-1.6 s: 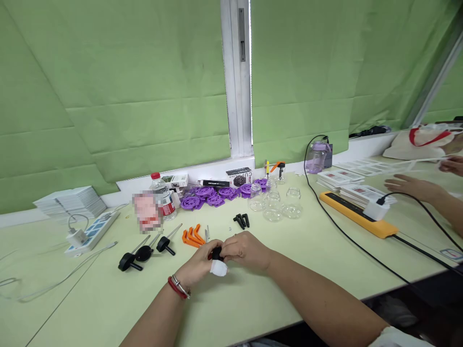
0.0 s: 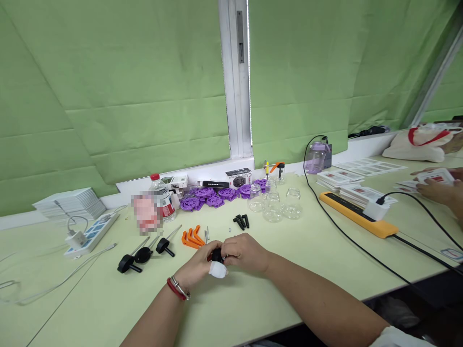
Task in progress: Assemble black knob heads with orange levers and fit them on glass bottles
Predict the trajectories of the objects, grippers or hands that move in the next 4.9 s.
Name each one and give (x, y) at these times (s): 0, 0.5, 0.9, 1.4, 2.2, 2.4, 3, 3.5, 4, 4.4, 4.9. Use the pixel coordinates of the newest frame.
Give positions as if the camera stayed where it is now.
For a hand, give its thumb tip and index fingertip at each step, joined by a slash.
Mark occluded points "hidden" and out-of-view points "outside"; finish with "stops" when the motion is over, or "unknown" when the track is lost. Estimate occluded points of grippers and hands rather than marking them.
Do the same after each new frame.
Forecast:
black knob head with orange lever and nozzle: (216, 254) (216, 254) (217, 254) (216, 255) (214, 254) (215, 254) (214, 254) (214, 255) (214, 254) (215, 253) (217, 245)
left hand: (223, 271)/(226, 256) (222, 271)/(226, 255) (220, 268)/(225, 255) (221, 270)/(224, 256) (222, 270)/(223, 254) (222, 270)/(223, 254) (223, 270)/(222, 255) (222, 270)/(221, 256) (223, 270)/(223, 255) (224, 270)/(224, 252) (229, 269)/(215, 223)
right hand: (221, 261)/(224, 261) (222, 261)/(224, 261) (226, 258)/(225, 259) (227, 257)/(222, 259) (227, 255)/(224, 259) (227, 256)/(225, 260) (227, 256)/(225, 260) (227, 256)/(225, 261) (226, 256)/(224, 256) (225, 255)/(222, 254) (219, 251)/(220, 261)

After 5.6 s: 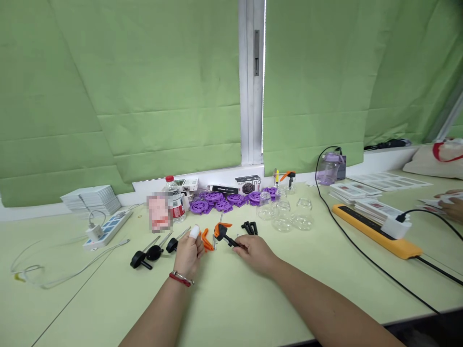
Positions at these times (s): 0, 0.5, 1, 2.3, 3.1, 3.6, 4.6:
black knob head with orange lever and nozzle: (223, 234) (222, 236) (198, 254) (213, 219) stops
black knob head with metal rod: (172, 245) (172, 245) (172, 245) (167, 245) (176, 233) (179, 232) (180, 232)
left hand: (199, 226)/(196, 239) (198, 230)/(184, 239) (166, 234)/(150, 231) (180, 244)/(177, 237) (183, 232)/(176, 229) (185, 230)/(179, 226) (186, 230)/(180, 226)
right hand: (236, 248)/(238, 253) (235, 250)/(237, 254) (216, 263)/(217, 262) (223, 225)/(226, 224) (210, 240)/(211, 247) (210, 242)/(212, 248) (210, 243)/(212, 251)

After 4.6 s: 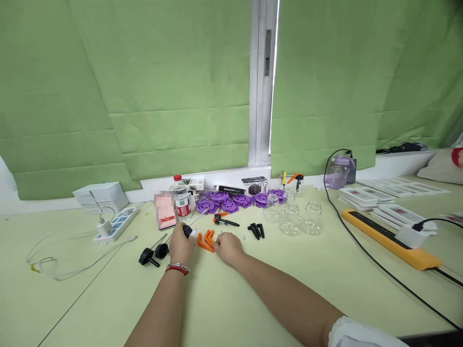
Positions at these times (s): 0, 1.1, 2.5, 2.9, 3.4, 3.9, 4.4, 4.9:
black knob head with metal rod: (187, 230) (214, 239) (228, 247) (230, 252) (235, 256) (203, 233) (204, 235) (206, 236)
orange lever: (211, 239) (251, 231) (244, 241) (242, 246) (241, 249) (207, 224) (209, 226) (210, 227)
left hand: (193, 229)/(187, 225) (221, 243)/(220, 235) (239, 254)/(235, 240) (242, 258)/(238, 245) (232, 244)/(243, 243) (201, 225)/(206, 226) stops
right hand: (216, 243)/(218, 251) (255, 236)/(258, 245) (250, 242)/(254, 256) (247, 246)/(252, 256) (246, 247)/(251, 257) (248, 249)/(248, 250) (232, 248)/(221, 240) (234, 249)/(224, 243)

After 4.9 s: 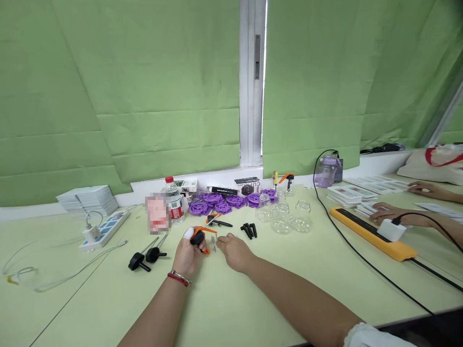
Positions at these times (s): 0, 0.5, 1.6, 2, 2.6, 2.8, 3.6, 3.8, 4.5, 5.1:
black knob head with metal rod: (198, 238) (199, 238) (224, 252) (220, 253) (223, 258) (223, 262) (219, 249) (217, 247) (207, 242) (209, 241)
orange lever: (203, 228) (204, 229) (224, 247) (218, 249) (218, 257) (220, 253) (224, 242) (222, 239) (207, 229) (212, 230)
black plastic nozzle: (253, 229) (253, 229) (253, 229) (253, 229) (253, 229) (253, 229) (253, 229) (254, 228) (233, 242) (229, 247)
small metal pin: (216, 243) (221, 247) (224, 237) hidden hidden hidden hidden hidden hidden hidden
left hand: (195, 228)/(199, 230) (196, 228)/(200, 231) (223, 237)/(228, 246) (219, 236)/(224, 247) (222, 244)/(227, 251) (228, 249)/(234, 249) (227, 249)/(226, 249) (225, 245)/(224, 245) (213, 234)/(211, 233) (221, 244)/(215, 235)
right hand: (227, 250)/(217, 245) (222, 264)/(222, 267) (225, 231)/(225, 231) (222, 245)/(217, 247) (220, 267)/(216, 259) (224, 268)/(217, 269) (257, 217)/(255, 219) (256, 227)/(258, 226) (234, 247)/(228, 246) (231, 249)/(225, 251)

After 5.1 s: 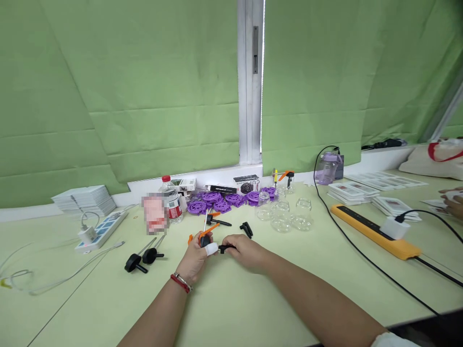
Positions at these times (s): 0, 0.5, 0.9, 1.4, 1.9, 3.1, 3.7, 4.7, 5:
black knob head with metal rod: (206, 242) (205, 243) (206, 243) (205, 235) (208, 229) (214, 236) (214, 237) (219, 271) (218, 273)
orange lever: (209, 230) (208, 232) (209, 231) (208, 231) (206, 224) hidden hidden (203, 280) (201, 282)
black plastic nozzle: (226, 248) (226, 248) (224, 248) (217, 247) (220, 248) (226, 260) (224, 259) hidden hidden
left hand: (219, 245)/(213, 235) (218, 251)/(212, 237) (220, 249)/(212, 238) (206, 236)/(201, 227) (228, 257)/(208, 218) (229, 268)/(217, 221) (229, 266)/(218, 225) (220, 265)/(229, 252) (218, 263)/(228, 255)
right hand: (230, 250)/(223, 252) (230, 250)/(223, 251) (228, 250)/(221, 251) (219, 251)/(210, 243) (219, 247)/(217, 241) (218, 249)/(218, 244) (219, 249)/(219, 246) (240, 241)/(238, 245) (241, 240)/(237, 243)

